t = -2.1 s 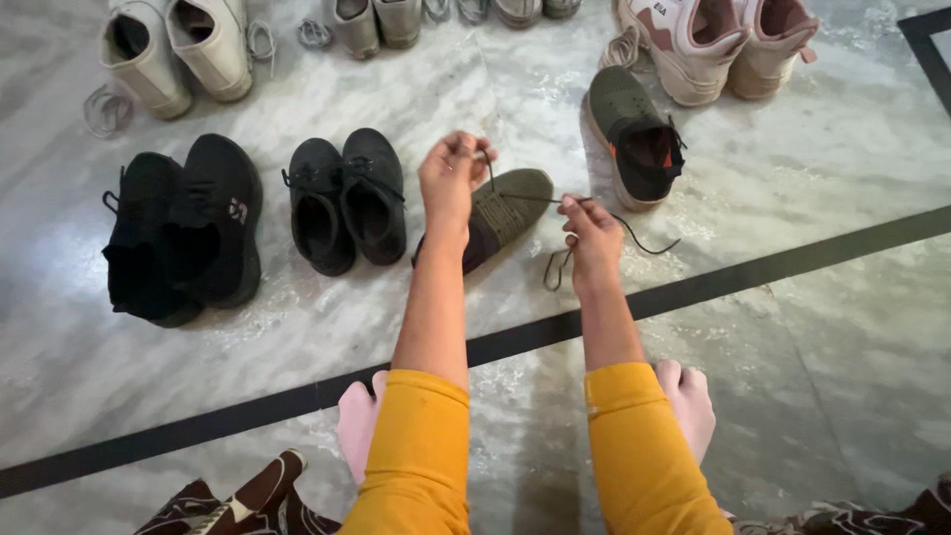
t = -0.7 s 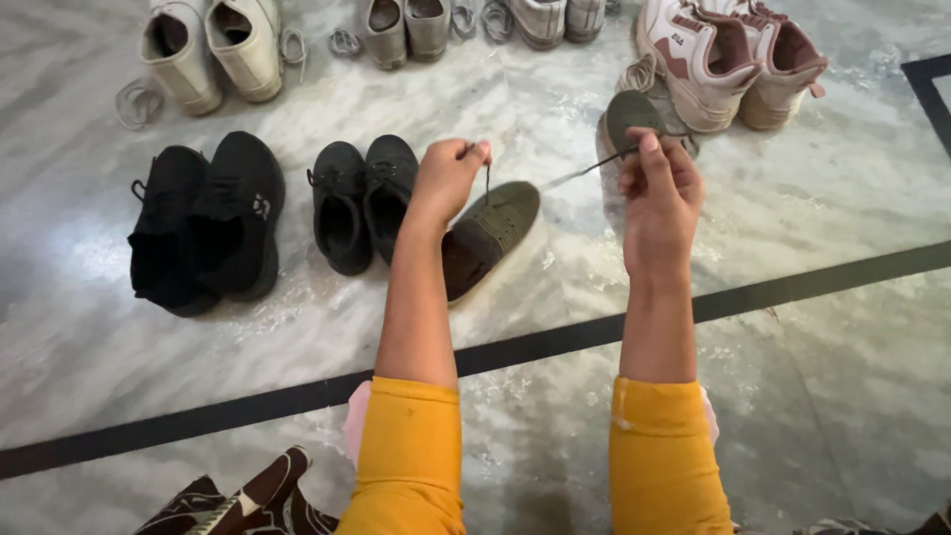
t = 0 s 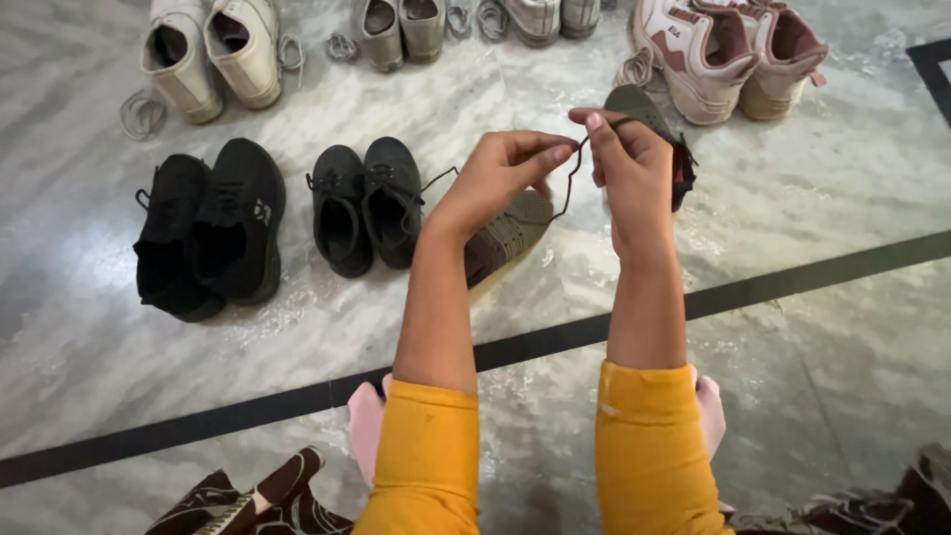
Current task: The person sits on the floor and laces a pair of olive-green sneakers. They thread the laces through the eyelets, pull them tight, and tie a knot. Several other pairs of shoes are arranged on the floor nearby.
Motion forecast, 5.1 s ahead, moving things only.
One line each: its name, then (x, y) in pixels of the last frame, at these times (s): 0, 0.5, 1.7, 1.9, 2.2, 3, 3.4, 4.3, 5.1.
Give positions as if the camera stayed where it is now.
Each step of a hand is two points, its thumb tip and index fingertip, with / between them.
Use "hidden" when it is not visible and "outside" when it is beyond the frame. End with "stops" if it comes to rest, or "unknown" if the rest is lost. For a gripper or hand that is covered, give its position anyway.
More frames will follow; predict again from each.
dark shoelace: (571, 178) (534, 194) (515, 173) (516, 187) (512, 179) (508, 183) (520, 189) (528, 189) (530, 186)
left hand: (558, 150)/(567, 144) (549, 148)/(554, 152) (478, 157)/(462, 140) (515, 214)/(471, 172) (512, 256)/(492, 218) (517, 248)/(510, 235) (518, 251)/(514, 239) (521, 256)/(518, 243) (523, 260)/(517, 243)
right hand: (593, 116)/(575, 118) (569, 120)/(556, 139) (559, 220)/(553, 223) (557, 225)/(556, 216) (544, 230)/(544, 216) (538, 234)/(541, 222) (548, 224)/(545, 218) (534, 227)/(531, 219) (539, 229)/(545, 224)

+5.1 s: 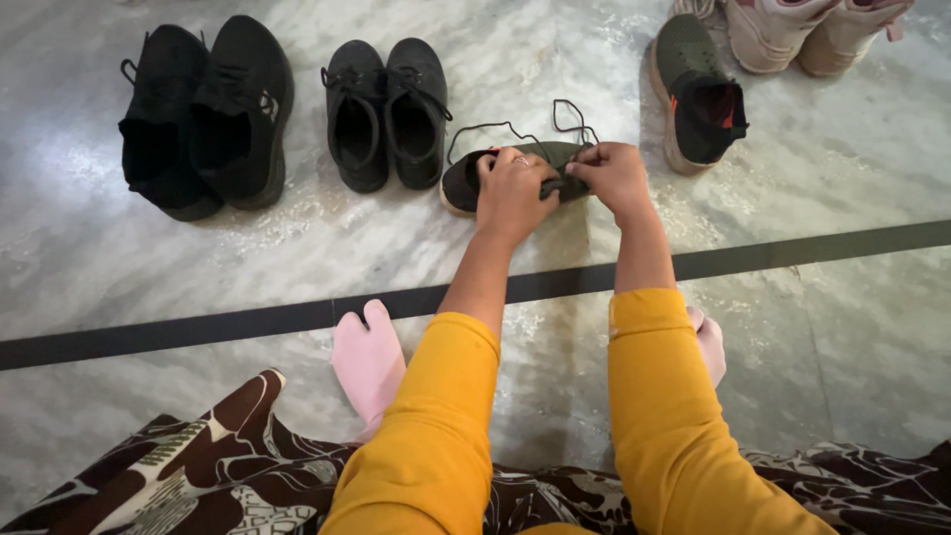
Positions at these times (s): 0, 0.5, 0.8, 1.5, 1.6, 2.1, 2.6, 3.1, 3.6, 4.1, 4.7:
dark shoelace: (568, 122) (569, 123) (569, 123) (568, 123) (569, 124) (567, 124) (567, 123) (567, 121) (564, 112) (547, 101) (610, 137)
left hand: (555, 197)/(551, 179) (553, 190)/(555, 176) (556, 192)/(554, 176) (554, 190)/(551, 174) (552, 190)/(548, 173) (550, 191)/(547, 173) (551, 190)/(550, 173) (553, 186)/(555, 171) (550, 184)/(544, 158) (548, 180)/(544, 151) (570, 168)/(561, 161)
right hand: (571, 169)/(577, 165) (568, 161)/(574, 163) (571, 162)/(579, 162) (565, 173)/(573, 165) (570, 171)/(580, 161) (563, 171)/(573, 166) (563, 170)/(569, 166) (561, 166)/(565, 157) (577, 164)/(582, 153) (563, 168)/(571, 165) (724, 52)/(710, 58)

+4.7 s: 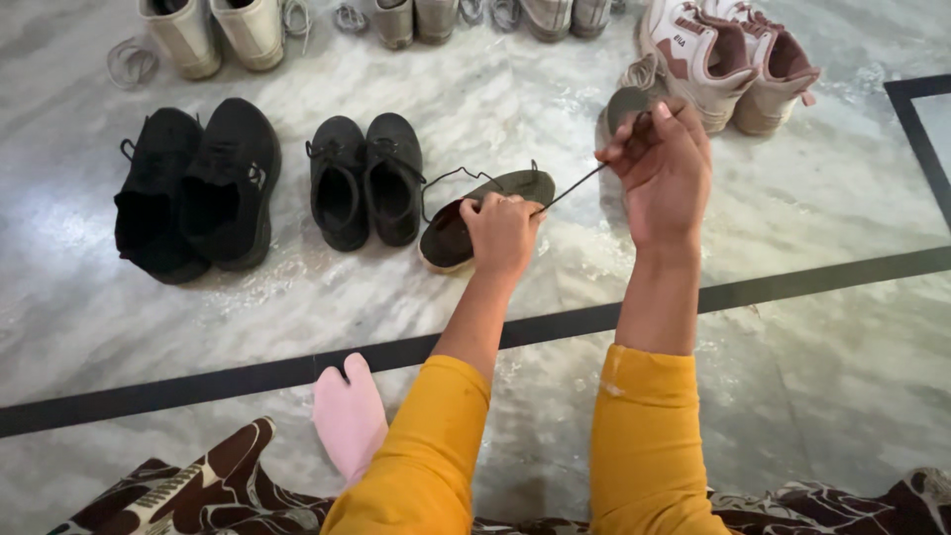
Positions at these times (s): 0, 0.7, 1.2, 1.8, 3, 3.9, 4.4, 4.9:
olive-green sneaker: (487, 217) (500, 209) (501, 226) (508, 219) (494, 272) stops
dark shoelace: (574, 186) (556, 177) (579, 180) (589, 180) (572, 139) (581, 202) (576, 192) (572, 154)
left hand: (543, 213)/(535, 206) (553, 140)/(553, 122) (495, 204)/(491, 203) (491, 165)/(490, 171) (525, 62)/(540, 47) (483, 207)/(482, 203) (503, 157)/(493, 157) (535, 47)/(530, 46)
right hand: (665, 115)/(654, 120) (581, 146)/(570, 148) (644, 105)/(618, 120) (656, 101)/(635, 101) (630, 23)/(623, 14) (611, 116)/(612, 103) (610, 100)/(613, 84) (684, 9)/outside

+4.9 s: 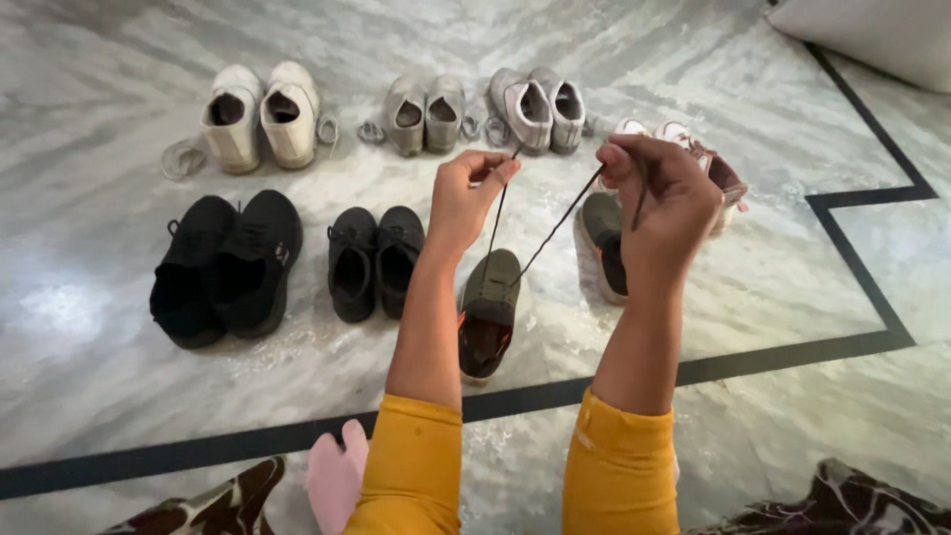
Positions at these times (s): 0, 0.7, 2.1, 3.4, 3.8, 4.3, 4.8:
left hand: (517, 164)/(513, 164) (542, 140)/(542, 128) (549, 161)/(547, 159) (552, 167)/(552, 163) (548, 179)/(547, 177) (549, 182)/(550, 177) (516, 292)/(506, 278)
right hand: (614, 146)/(619, 139) (561, 123)/(559, 118) (557, 155)/(557, 147) (567, 157)/(557, 153) (557, 169)/(551, 167) (563, 154)/(552, 152) (569, 146)/(558, 145)

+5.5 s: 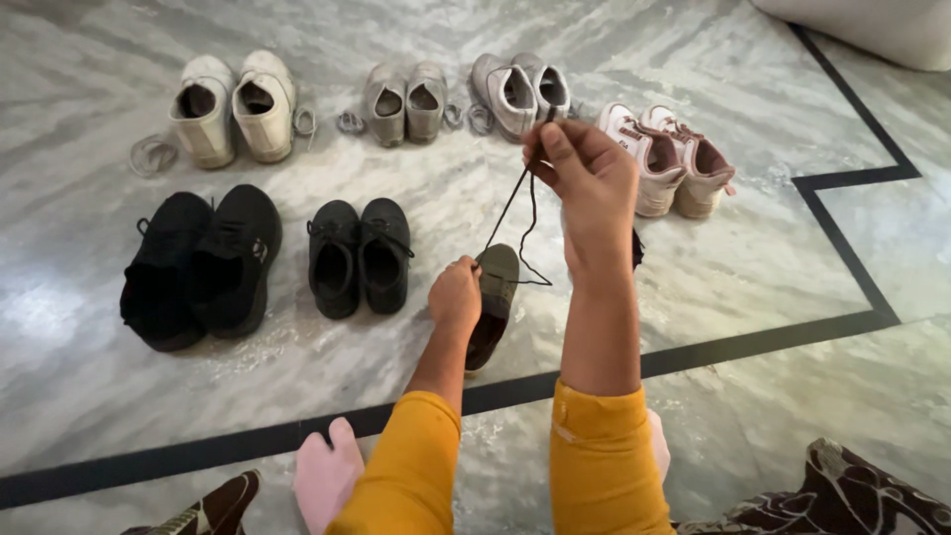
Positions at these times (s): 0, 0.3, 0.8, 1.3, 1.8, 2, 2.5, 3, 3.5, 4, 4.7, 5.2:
olive-green sneaker: (490, 305) (490, 307) (504, 306) (509, 307) (510, 309) (512, 317) (512, 317) (512, 317) (512, 317) (490, 299) (476, 287) (476, 287)
dark shoelace: (526, 223) (529, 207) (539, 199) (556, 177) (549, 185) (547, 188) (550, 207) (532, 183) (531, 308) (501, 287) (524, 311) (494, 257)
left hand: (480, 269)/(474, 267) (465, 263)/(460, 261) (532, 302)/(490, 262) (527, 305)/(483, 265) (518, 293)/(492, 270) (512, 251)/(509, 260) (561, 132)/(571, 152) (640, 251)/(630, 247) (487, 282)/(484, 263) (478, 317)/(471, 301) (511, 252)/(503, 268) (501, 227)/(499, 225)
right hand: (554, 131)/(542, 128) (582, 123)/(569, 122) (588, 85)/(575, 84) (617, 61)/(608, 55) (589, 83)/(582, 74) (592, 88)/(591, 80) (589, 99)/(585, 91) (556, 107)/(549, 95) (531, 237)/(535, 227) (520, 297)/(524, 296) (516, 277)/(511, 269) (496, 242)/(502, 232)

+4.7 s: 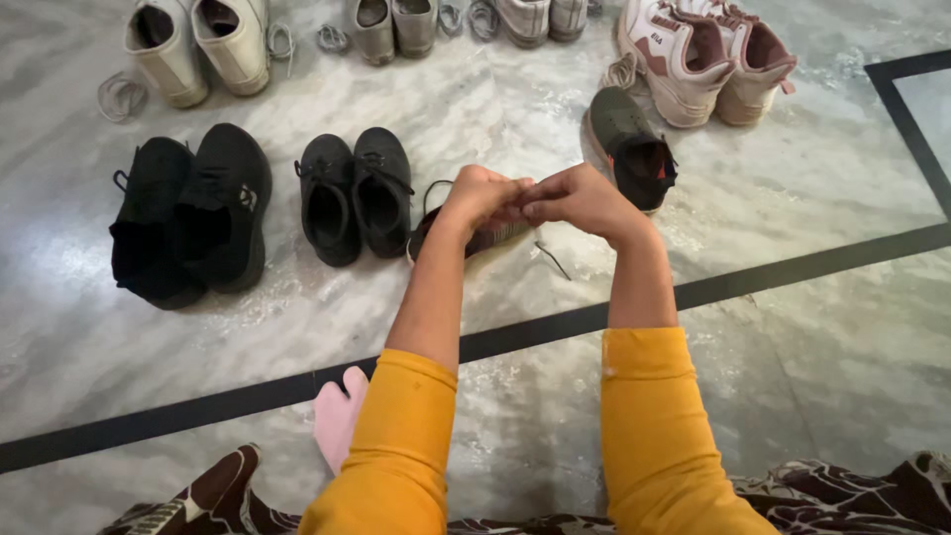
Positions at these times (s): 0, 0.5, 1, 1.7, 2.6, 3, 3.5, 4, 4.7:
dark shoelace: (544, 250) (506, 191) (527, 164) (516, 194) (513, 203) (515, 200) (512, 194) (493, 195) (499, 199)
left hand: (528, 181)/(520, 200) (513, 155)/(510, 151) (452, 161)/(451, 153) (510, 154)/(518, 147) (493, 225)/(441, 199) (505, 237)/(464, 192) (499, 228)/(474, 189) (497, 237)/(484, 191) (503, 248)/(472, 164)
right hand: (534, 212)/(527, 202) (509, 171)/(516, 159) (594, 143)/(586, 144) (520, 163)/(521, 144) (537, 240)/(537, 238) (532, 242)/(532, 242) (529, 230)/(533, 225) (513, 199)/(513, 186) (527, 229)/(523, 220)

